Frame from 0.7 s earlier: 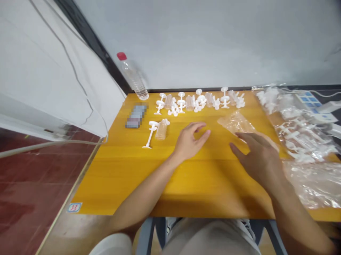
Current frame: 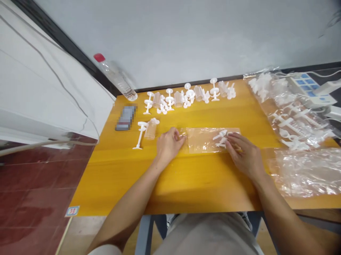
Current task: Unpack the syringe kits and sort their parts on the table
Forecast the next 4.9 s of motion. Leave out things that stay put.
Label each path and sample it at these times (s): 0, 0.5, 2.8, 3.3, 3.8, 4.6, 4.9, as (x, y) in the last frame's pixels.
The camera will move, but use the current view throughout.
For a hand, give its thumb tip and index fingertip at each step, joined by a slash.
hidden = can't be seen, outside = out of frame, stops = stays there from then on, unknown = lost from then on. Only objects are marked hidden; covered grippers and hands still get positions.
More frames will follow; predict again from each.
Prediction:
clear plastic bag: (211, 140) (209, 140) (317, 169) (312, 169) (304, 167) hidden hidden
bunch of white nozzle tips: (222, 139) (222, 138) (196, 149) (196, 149) (189, 147) stops
white nozzle tip: hidden hidden hidden hidden (182, 149) (161, 132) (156, 131)
white nozzle tip: hidden hidden hidden hidden (197, 149) (164, 122) (158, 126)
left hand: (185, 138)/(181, 138) (191, 153)/(194, 147) (196, 155)/(201, 151) (195, 155)/(202, 148) (182, 157)/(180, 138) (157, 129)/(159, 129) (157, 135)/(156, 132)
right hand: (228, 142)/(226, 138) (236, 134)/(240, 130) unknown

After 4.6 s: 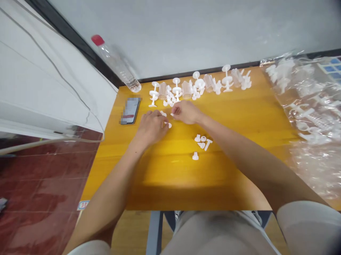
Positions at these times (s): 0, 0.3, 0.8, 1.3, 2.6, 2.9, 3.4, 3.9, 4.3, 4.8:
white nozzle tip: (173, 115) (167, 119) (168, 119) (168, 119) hidden hidden hidden hidden hidden hidden
white nozzle tip: (196, 156) (196, 156) (189, 154) (181, 143) (165, 127) (164, 129) hidden hidden hidden hidden
white nozzle tip: (208, 144) (208, 144) (209, 146) (182, 121) (170, 121) (170, 121) (170, 121) (170, 121) hidden hidden
white nozzle tip: (204, 139) (204, 139) (204, 139) (204, 139) (202, 140) (186, 127) (174, 127) (174, 127) (171, 125) (170, 126)
white nozzle tip: hidden hidden hidden hidden hidden (196, 137) (195, 137) (183, 133) (181, 130) (174, 133)
white nozzle tip: hidden hidden hidden hidden hidden (200, 144) (200, 146) (193, 140) (188, 135) (183, 127)
left hand: (166, 123)/(167, 123) (167, 129)/(166, 125) (185, 156)/(189, 151) (180, 144)/(184, 144) (170, 129)/(170, 131) (168, 130)/(165, 125) (164, 131)/(168, 132) (168, 130)/(166, 128) (170, 128)/(171, 124) (172, 134)/(173, 132)
right hand: (175, 116)/(173, 115) (171, 117)/(165, 114) (216, 145)/(209, 146) (185, 121)/(184, 123) (207, 138)/(206, 145) (192, 125)/(188, 129) (192, 139)/(196, 137) (185, 134)/(183, 130) (181, 133)/(183, 133) (178, 123)/(181, 126)

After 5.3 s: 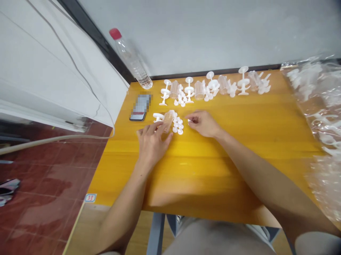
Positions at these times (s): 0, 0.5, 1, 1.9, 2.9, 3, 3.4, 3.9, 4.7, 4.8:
clear plastic bag: hidden hidden hidden hidden (328, 93) (330, 91) (309, 105) (231, 154) (238, 135) (243, 129)
white syringe plunger: hidden hidden hidden hidden hidden hidden (302, 105) (225, 154) (208, 141) (198, 139)
clear syringe barrel: hidden hidden hidden hidden hidden hidden hidden (247, 148) (246, 139) (235, 134)
bunch of white nozzle tips: hidden hidden hidden hidden hidden hidden (327, 132) (295, 137) (263, 141) (267, 138)
left hand: (169, 133)/(167, 125) (170, 135)/(167, 124) (168, 134)/(166, 124) (168, 135)/(168, 128) (323, 95)/(312, 92) (319, 91)/(314, 95) (314, 85)/(300, 87) (213, 173)/(215, 171) (195, 149)/(190, 146) (183, 146)/(180, 144)
right hand: (190, 123)/(185, 123) (187, 126)/(180, 117) (190, 123)/(184, 124) (189, 128)/(184, 127) outside (340, 189)/outside outside (234, 154)/(238, 135) (257, 139)/(260, 125) (263, 134)/(265, 122)

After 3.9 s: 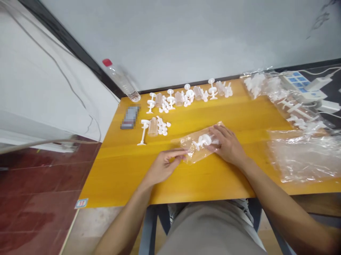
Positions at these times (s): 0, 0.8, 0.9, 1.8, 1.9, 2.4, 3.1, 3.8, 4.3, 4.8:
clear plastic bag: (202, 143) (210, 130) (214, 124) (234, 116) stops
white syringe plunger: (198, 145) (180, 133) (172, 132) (181, 155) (181, 157) (173, 154) (158, 158) (162, 148) (171, 123) (169, 123)
clear syringe barrel: (213, 137) (208, 129) (200, 126) (196, 149) (194, 151) (186, 149) (171, 150) (189, 120) (180, 119) (179, 119)
white nozzle tip: hidden hidden hidden hidden (211, 141) (201, 139) (179, 114) (181, 112) stops
bunch of white nozzle tips: (242, 123) (228, 132) (231, 129) (248, 123) stops
left hand: (186, 157)/(190, 158) (168, 138)/(167, 139) (158, 137)/(159, 138) (184, 152)/(185, 152) (181, 150)/(184, 153) (176, 155)/(174, 150) (156, 158)/(157, 154) (164, 144)/(160, 145) (171, 112)/(167, 117) (171, 114)/(167, 116)
right hand: (208, 145)/(209, 130) (223, 130)/(225, 120) (228, 127)/(229, 117) unknown

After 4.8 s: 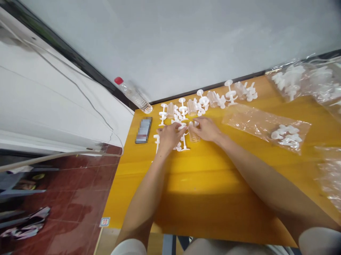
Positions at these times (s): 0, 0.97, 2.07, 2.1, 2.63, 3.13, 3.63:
clear plastic bag: (266, 126) (257, 129) (226, 152) (225, 153) (225, 161) (230, 162) (228, 168)
bunch of white nozzle tips: (287, 136) (286, 132) (249, 148) (249, 149) (248, 149) (256, 154) (250, 165)
left hand: (185, 127)/(181, 128) (240, 121)/(235, 123) (205, 157)/(196, 161) (207, 159)/(200, 162) unknown
right hand: (190, 126)/(193, 125) (278, 131)/(279, 125) (261, 146)/(260, 149) (260, 146)/(259, 149) (255, 147)/(253, 146) (260, 143)/(258, 140) (261, 142)/(256, 142)

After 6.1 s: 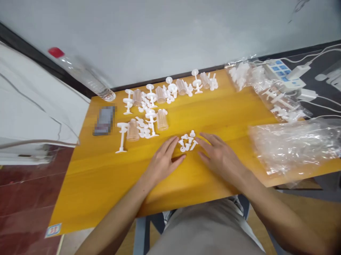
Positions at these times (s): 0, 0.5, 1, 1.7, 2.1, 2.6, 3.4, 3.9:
white nozzle tip: (183, 149) (174, 136) (167, 118) hidden hidden hidden hidden hidden
white nozzle tip: (194, 145) (197, 126) (167, 113) (167, 116) (167, 116) hidden hidden hidden
white nozzle tip: (192, 134) (192, 134) (192, 134) (193, 130) (191, 126) (170, 118) (171, 118) hidden
white nozzle tip: hidden hidden hidden (186, 143) (186, 143) (188, 141) (179, 137) (174, 134)
white nozzle tip: hidden hidden hidden (191, 138) (191, 138) (191, 138) (192, 140) (173, 121)
left hand: (183, 154)/(180, 136) (173, 139)/(174, 135) (167, 121)/(166, 118) (175, 129)/(177, 129) (171, 129)/(174, 127) (183, 150)/(190, 142) (177, 138)/(176, 137) (174, 135)/(175, 134)
right hand: (202, 149)/(194, 140) (199, 128)/(197, 125) (170, 116)/(172, 121) (196, 131)/(194, 135) (193, 127)/(190, 127) (181, 123)/(174, 120) (194, 140)/(194, 143) (177, 122)/(177, 124)

